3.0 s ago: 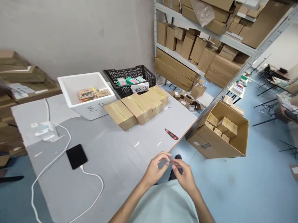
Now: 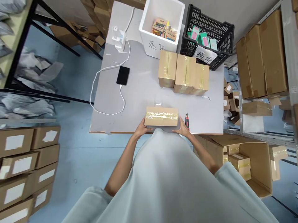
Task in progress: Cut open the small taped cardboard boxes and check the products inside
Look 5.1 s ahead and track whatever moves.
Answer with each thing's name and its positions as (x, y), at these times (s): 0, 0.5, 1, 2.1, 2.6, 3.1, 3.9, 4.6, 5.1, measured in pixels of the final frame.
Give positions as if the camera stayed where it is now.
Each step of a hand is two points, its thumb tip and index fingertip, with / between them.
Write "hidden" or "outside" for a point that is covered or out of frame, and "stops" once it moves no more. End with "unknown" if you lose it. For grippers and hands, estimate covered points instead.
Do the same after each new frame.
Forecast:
small taped cardboard box: (162, 117) (163, 117) (164, 117) (165, 120) (165, 118) (164, 116) (163, 114) (171, 115) (163, 114)
left hand: (156, 128)/(150, 116) (153, 117)/(152, 115) unknown
right hand: (170, 130)/(179, 116) (175, 117)/(175, 120) (180, 121)/(177, 121) (179, 124)/(178, 123) (178, 120)/(176, 122) (178, 119)/(177, 119) (177, 114)/(176, 116) (188, 114)/(188, 113) (170, 117)/(173, 110)

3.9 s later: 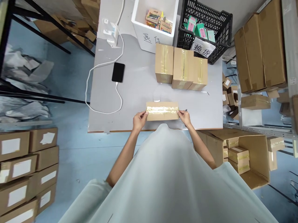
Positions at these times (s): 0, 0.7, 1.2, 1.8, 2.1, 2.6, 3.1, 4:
small taped cardboard box: (162, 111) (169, 111) (161, 111) (148, 114) (147, 114) (161, 111) (162, 111) (168, 111)
left hand: (147, 112)/(147, 112) (153, 107)/(155, 112) (152, 110)/(150, 109) (135, 118)/(135, 114) (134, 118)/(133, 114) (147, 111)/(144, 111) unknown
right hand: (176, 110)/(175, 112) (187, 109)/(187, 109) (169, 113)/(172, 106) (157, 114)/(156, 110) (156, 114)/(156, 111) (176, 111)/(176, 106) (175, 112)/(174, 109) (181, 113)/(182, 108)

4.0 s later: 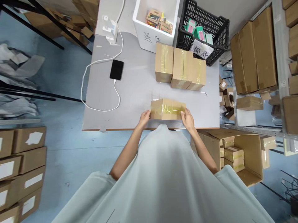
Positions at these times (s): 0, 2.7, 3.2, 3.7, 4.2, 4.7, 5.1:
small taped cardboard box: (168, 110) (157, 111) (157, 111) (157, 111) (160, 111) stops
small taped cardboard box: (164, 63) (164, 61) (177, 65) stops
small taped cardboard box: (182, 68) (181, 69) (192, 73) (195, 71) stops
small taped cardboard box: (198, 74) (198, 75) (209, 79) (211, 76) stops
red and black utility knife: (185, 117) (185, 117) (185, 117) (185, 117) (185, 114) (178, 108) (149, 112)
left hand: (152, 107)/(154, 112) (159, 67)/(147, 61) (173, 70)/(169, 69) (169, 86)/(164, 83) (155, 114)/(146, 101) (153, 117)/(149, 101) (154, 117)/(151, 101)
right hand: (180, 111)/(181, 107) (195, 78)/(199, 80) unknown

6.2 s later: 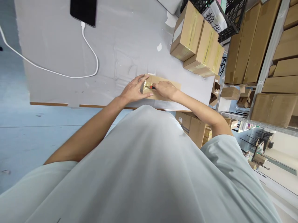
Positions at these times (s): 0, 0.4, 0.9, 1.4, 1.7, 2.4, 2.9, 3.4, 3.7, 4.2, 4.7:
small taped cardboard box: (161, 87) (161, 89) (162, 90) (161, 91) (157, 90) (170, 90) stops
red and black utility knife: (153, 87) (186, 94) (182, 95) (179, 98) (174, 100) (186, 99) (169, 96) (166, 95) (166, 97) (167, 98) (165, 94)
left hand: (153, 95)/(148, 75) (153, 94)/(145, 75) (158, 84)/(145, 72) (155, 84)/(146, 72) (146, 79)/(135, 69) (158, 77)/(155, 75) (164, 83)/(160, 80) (160, 82)/(161, 80) stops
right hand: (155, 88)/(156, 88) (183, 95)/(184, 94) (180, 96)/(178, 96) (177, 97)/(174, 97) (174, 94)/(170, 95) (183, 98)/(183, 94) (166, 97)/(166, 89) (165, 95)/(164, 89) (165, 98)/(163, 93) (165, 99)/(164, 91) (164, 95)/(161, 88)

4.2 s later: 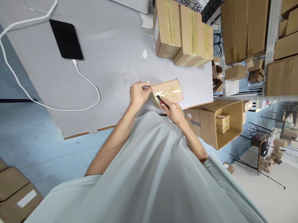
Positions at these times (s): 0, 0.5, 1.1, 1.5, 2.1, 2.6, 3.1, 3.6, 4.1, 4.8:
red and black utility knife: (163, 103) (161, 99) (159, 109) (163, 104) (188, 100) (180, 96) hidden hidden hidden hidden
left hand: (153, 88)/(153, 86) (153, 87)/(153, 86) (152, 87)/(153, 87) (153, 88)/(153, 86) (180, 97)/(180, 94) (178, 96)/(179, 93) (178, 95)/(180, 92) (179, 95)/(180, 96) stops
right hand: (162, 104)/(159, 96) (160, 101)/(155, 94) (161, 112)/(157, 106) (164, 106)/(160, 97) (187, 102)/(186, 91) (182, 97)/(178, 87) (182, 97)/(178, 85) (186, 108)/(183, 97) (183, 100)/(180, 89) (185, 105)/(182, 94)

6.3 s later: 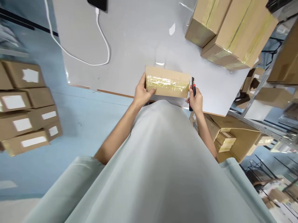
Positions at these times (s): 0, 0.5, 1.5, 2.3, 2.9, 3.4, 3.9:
small taped cardboard box: (168, 82) (167, 82) (168, 82) (169, 88) (165, 85) (169, 89) (170, 90)
red and black utility knife: (192, 94) (161, 84) (177, 85) (193, 107) (189, 103) (183, 97) (159, 98)
left hand: (158, 87)/(150, 69) (155, 88)/(151, 69) (154, 89)/(151, 68) (154, 88)/(152, 78) (146, 82)/(145, 78) (155, 79)/(157, 74) (158, 79)/(158, 78)
right hand: (190, 86)/(188, 90) (159, 86)/(163, 87) (180, 88)/(183, 87) (193, 108)/(192, 108) (183, 95)/(183, 99) (180, 98)/(187, 91) (157, 102)/(160, 89)

